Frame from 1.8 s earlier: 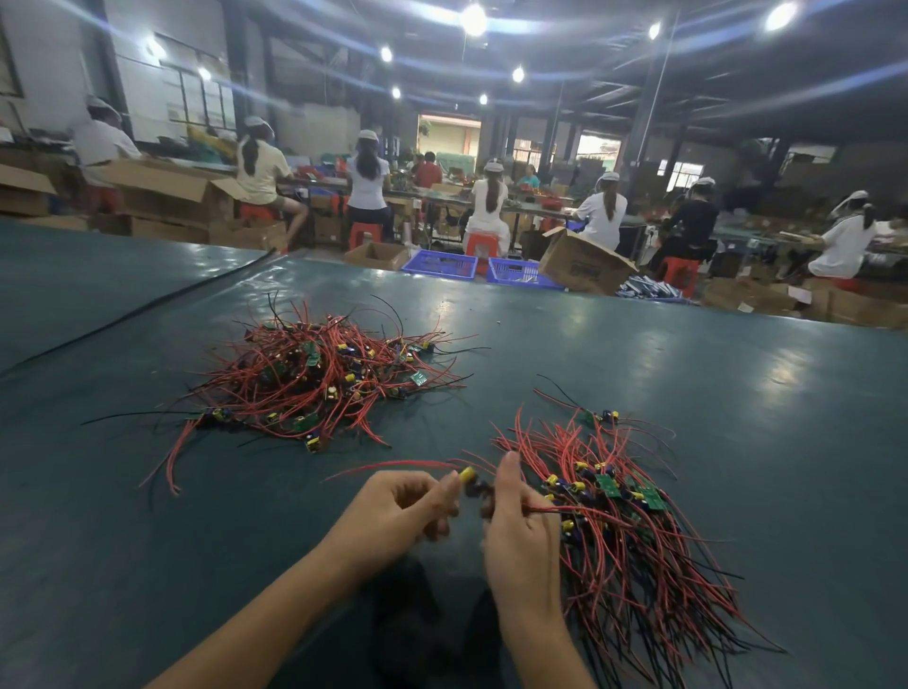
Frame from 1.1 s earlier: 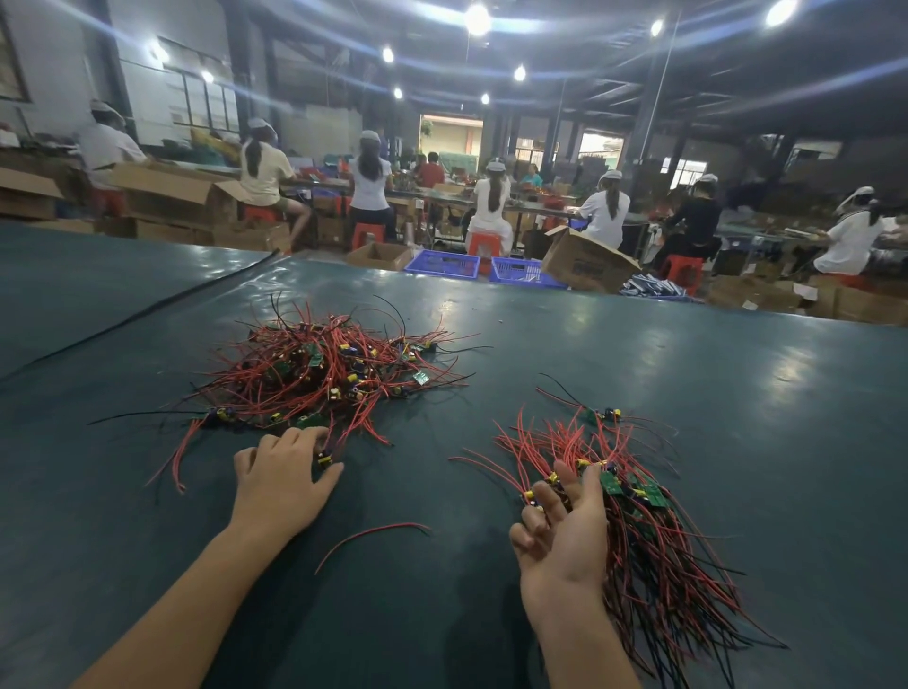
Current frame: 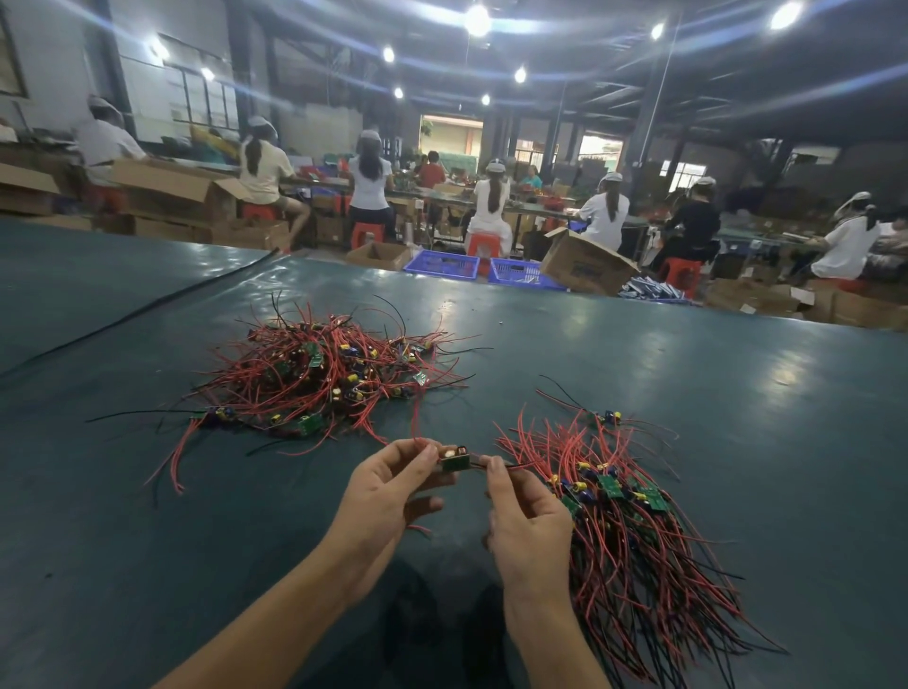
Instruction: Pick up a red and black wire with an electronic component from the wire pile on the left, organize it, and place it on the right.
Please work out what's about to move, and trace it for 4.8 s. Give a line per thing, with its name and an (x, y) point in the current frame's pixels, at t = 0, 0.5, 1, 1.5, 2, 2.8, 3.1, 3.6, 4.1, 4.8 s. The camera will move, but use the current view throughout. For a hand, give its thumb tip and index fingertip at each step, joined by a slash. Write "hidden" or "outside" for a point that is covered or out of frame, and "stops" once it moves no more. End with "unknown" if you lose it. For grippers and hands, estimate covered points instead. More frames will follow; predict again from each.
red and black wire with small circuit board: (454, 459) (458, 480) (467, 484) (491, 473) (460, 483) (408, 477) (415, 481) (413, 460) (413, 457) (461, 482)
left hand: (434, 451)/(441, 449) (462, 459)/(473, 482) (449, 454)/(447, 485) (486, 488)/(502, 552) (489, 491)/(490, 476) (446, 465)/(447, 500) (456, 466)/(457, 500) (451, 464)/(454, 471) (423, 439)/(409, 481) (458, 460)/(467, 506)
right hand: (490, 456)/(474, 461) (484, 457)/(464, 460) (557, 456)/(532, 459) (569, 449)/(543, 450) (539, 446)/(514, 446) (543, 454)/(521, 458) (482, 455)/(459, 479) (537, 451)/(521, 462) (520, 446)/(475, 471) (466, 459)/(439, 474)

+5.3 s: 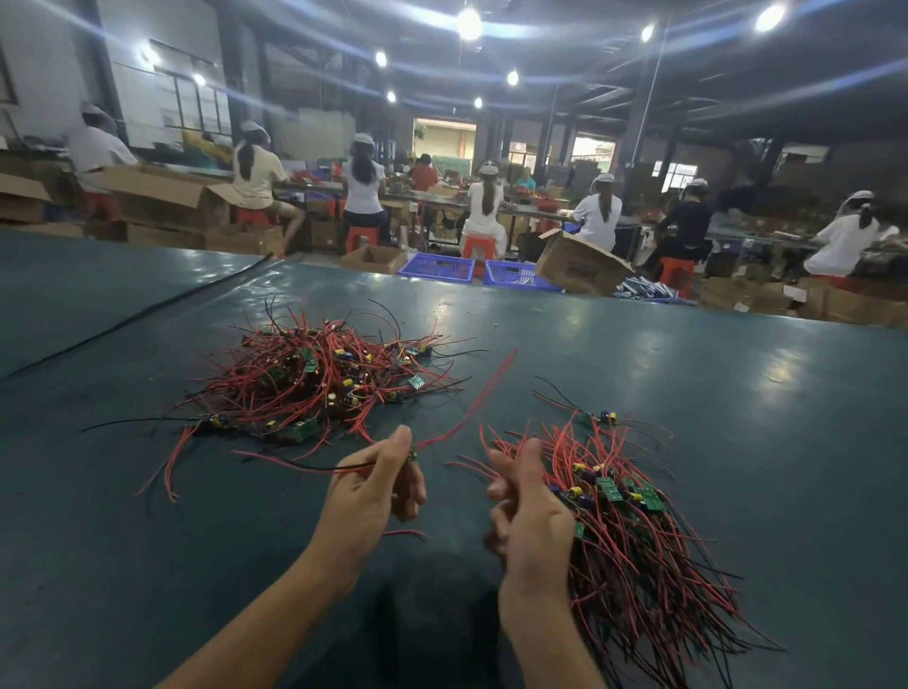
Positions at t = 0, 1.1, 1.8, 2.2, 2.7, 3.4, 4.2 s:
red and black wire with small circuit board: (410, 453) (456, 481) (456, 489) (463, 503) (437, 474) (609, 448) hidden
left hand: (412, 434)/(420, 488) (453, 469)/(457, 523) (453, 472)/(449, 531) (463, 479)/(451, 543) (432, 454)/(442, 513) (463, 541)/(443, 537) (317, 437)/(298, 413)
right hand: (525, 444)/(480, 464) (461, 465)/(460, 503) (473, 456)/(455, 466) (555, 453)/(538, 456) (458, 456)/(436, 483) (644, 431)/(585, 437) (470, 461)/(477, 456)

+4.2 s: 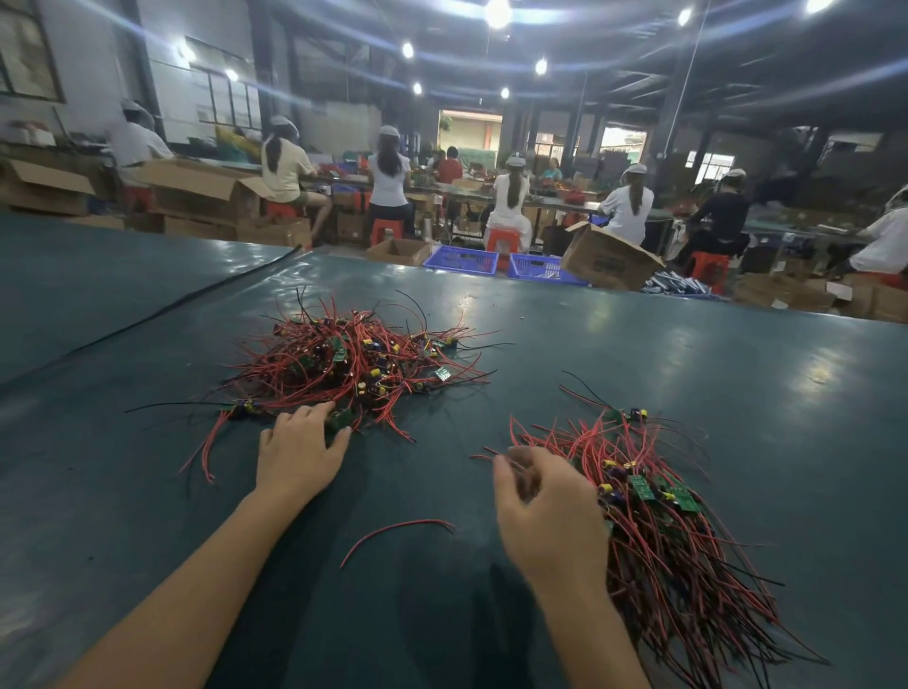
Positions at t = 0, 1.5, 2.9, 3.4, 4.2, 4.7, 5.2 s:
red and black wire with small circuit board: (338, 419) (487, 475) (448, 478) (476, 488) (423, 443) (448, 484) (486, 481)
left hand: (346, 424)/(328, 400) (479, 460)/(485, 491) (466, 471)/(463, 494) (503, 493)/(486, 507) (420, 428)/(439, 456) (456, 458)/(461, 509) (477, 475)/(488, 481)
right hand: (500, 452)/(506, 447) (497, 466)/(482, 475) (507, 448)/(500, 478) (526, 452)/(524, 467) (648, 451)/(564, 439) (476, 457)/(451, 473) (501, 457)/(480, 478)

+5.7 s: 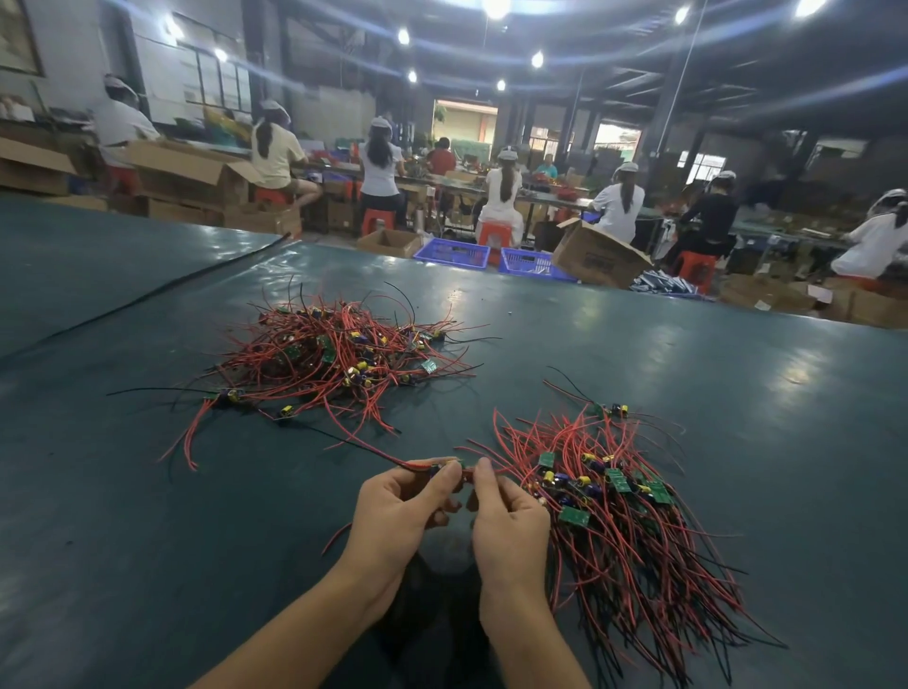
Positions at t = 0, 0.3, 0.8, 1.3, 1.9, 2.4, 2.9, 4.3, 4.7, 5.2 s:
red and black wire with small circuit board: (463, 475) (461, 467) (469, 472) (466, 471) (451, 455) (529, 449) (627, 464) hidden hidden hidden
red and black wire with small circuit board: hidden hidden hidden hidden hidden hidden hidden (433, 434) (439, 449) (469, 468)
left hand: (459, 470)/(462, 471) (461, 469)/(468, 467) (465, 477)/(477, 473) (465, 473)/(472, 471) (444, 453)/(462, 457) (472, 489)/(473, 456) (433, 472)/(449, 467) (415, 435)/(451, 469) (426, 446)/(435, 438) (436, 458)/(444, 433)
right hand: (477, 456)/(449, 473) (553, 445)/(531, 444) (573, 456)/(557, 452) (474, 450)/(446, 466) (546, 427)/(498, 434) (549, 432)/(519, 446) (655, 425)/(598, 432) (463, 462)/(452, 444) (492, 450)/(505, 435) (488, 444)/(468, 445)

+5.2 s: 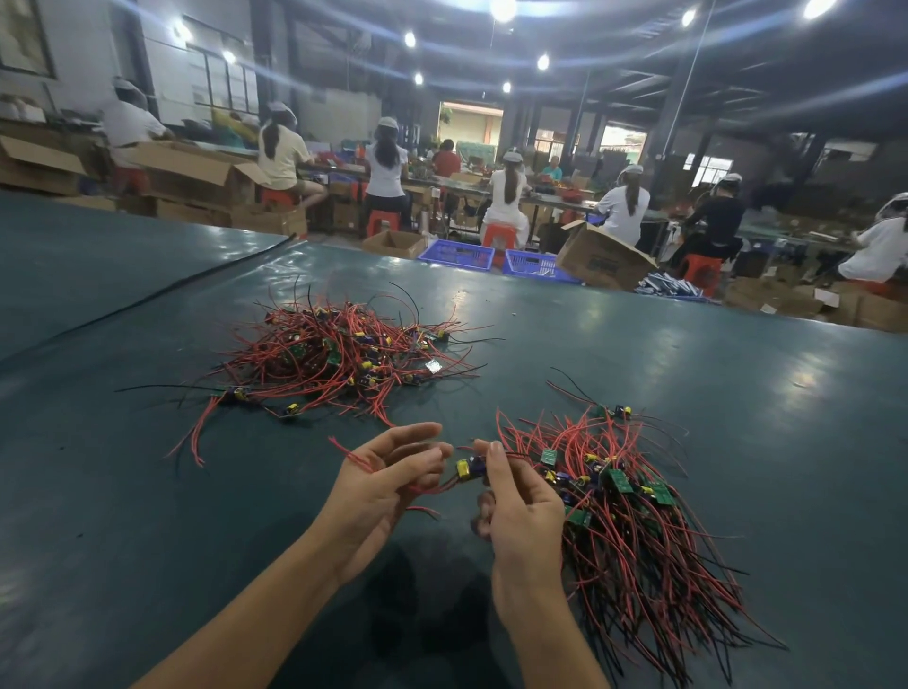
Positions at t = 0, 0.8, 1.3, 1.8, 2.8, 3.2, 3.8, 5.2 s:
red and black wire with small circuit board: (471, 467) (457, 459) (443, 448) (433, 442) (425, 430) (432, 475) (458, 469) (460, 497)
left hand: (438, 458)/(446, 433) (459, 459)/(467, 456) (443, 448)/(446, 448) (437, 448)/(441, 442) (415, 427)/(430, 427) (446, 444)/(441, 498) (454, 449)/(446, 514) (481, 478)/(461, 541)
right hand: (490, 445)/(470, 444) (467, 452)/(443, 445) (555, 448)/(541, 436) (538, 435)/(515, 435) (541, 439)/(503, 444) (482, 441)/(438, 483) (474, 447)/(447, 457) (559, 446)/(544, 447)

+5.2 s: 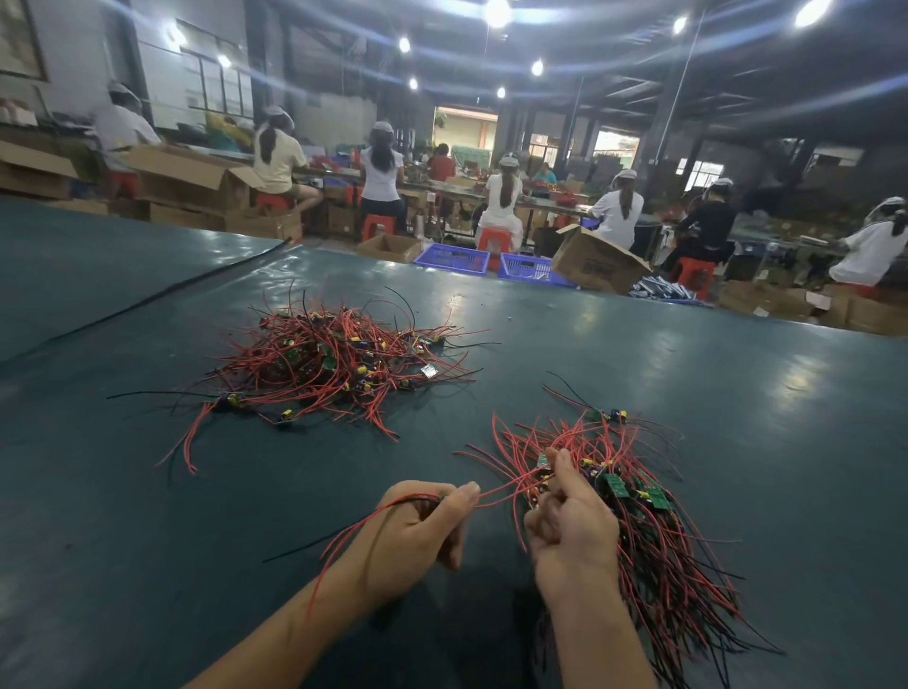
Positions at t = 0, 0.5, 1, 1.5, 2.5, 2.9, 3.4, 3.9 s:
red and black wire with small circuit board: (457, 501) (448, 456) (441, 442) (556, 460) hidden hidden hidden hidden
red and black wire with small circuit board: (287, 415) (287, 415) (287, 415) (287, 415) (307, 421) (413, 431) (459, 474) (457, 473)
left hand: (479, 483)/(459, 546) (441, 450)/(461, 469) (430, 441)/(447, 448) (447, 478)/(455, 447) (330, 417)/(329, 403) (396, 424)/(415, 409) (469, 481)/(461, 464) (467, 475)/(466, 464)
right hand: (556, 449)/(541, 450) (585, 439)/(568, 437) (476, 448)/(445, 461) (556, 438)/(537, 450) (451, 481)/(455, 457) (439, 464)/(421, 479) (475, 457)/(450, 458) (575, 445)/(556, 440)

